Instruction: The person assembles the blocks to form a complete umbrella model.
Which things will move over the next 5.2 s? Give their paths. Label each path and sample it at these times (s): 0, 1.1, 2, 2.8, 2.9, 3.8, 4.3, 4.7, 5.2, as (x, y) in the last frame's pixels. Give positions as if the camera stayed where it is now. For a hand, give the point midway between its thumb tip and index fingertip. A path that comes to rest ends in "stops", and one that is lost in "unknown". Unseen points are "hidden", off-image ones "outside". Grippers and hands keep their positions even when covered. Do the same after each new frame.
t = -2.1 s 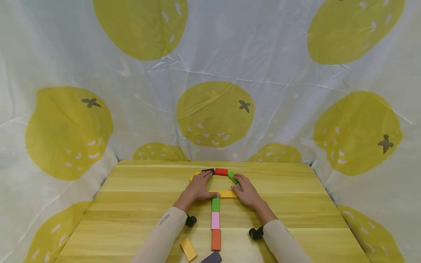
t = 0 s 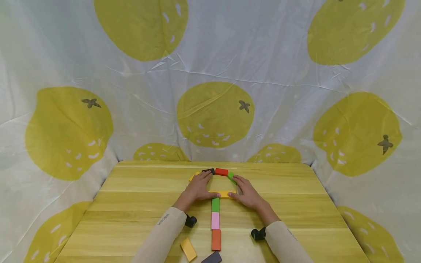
left hand: (212, 185) (193, 186) (192, 211) (202, 226) (203, 229) (213, 259) (213, 258) (211, 257) (209, 257)
right hand: (226, 186) (231, 188) (217, 218) (211, 225) stops

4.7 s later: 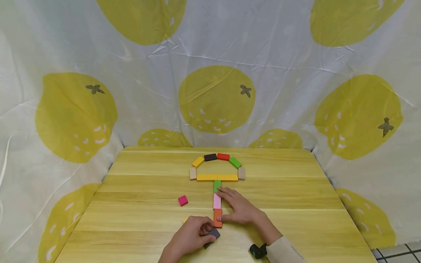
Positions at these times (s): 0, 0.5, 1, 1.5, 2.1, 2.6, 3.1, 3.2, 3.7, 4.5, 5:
yellow rectangular block: (185, 221) (185, 221) (185, 221) (185, 221) (185, 221) (188, 227) (189, 232) (189, 232) (191, 235) stops
left hand: (212, 235) (211, 234) (211, 235) (211, 234) (211, 233) (198, 226) (191, 234) (191, 234) (194, 236) stops

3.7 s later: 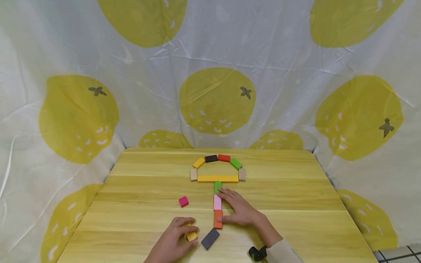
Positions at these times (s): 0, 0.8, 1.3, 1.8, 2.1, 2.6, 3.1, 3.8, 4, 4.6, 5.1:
left hand: (195, 237) (193, 237) (195, 237) (198, 241) (199, 243) (200, 243) (200, 243) (183, 209) (179, 202) (182, 202) (184, 201)

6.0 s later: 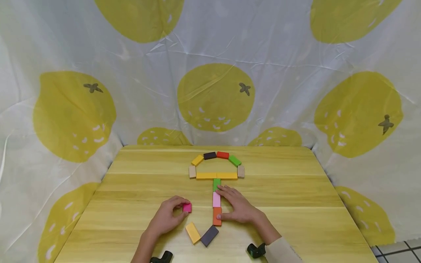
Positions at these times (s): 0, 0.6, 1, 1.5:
small magenta block: (187, 208) (187, 213) (188, 217) (188, 217)
left hand: (185, 210) (184, 215) (186, 217) (186, 219)

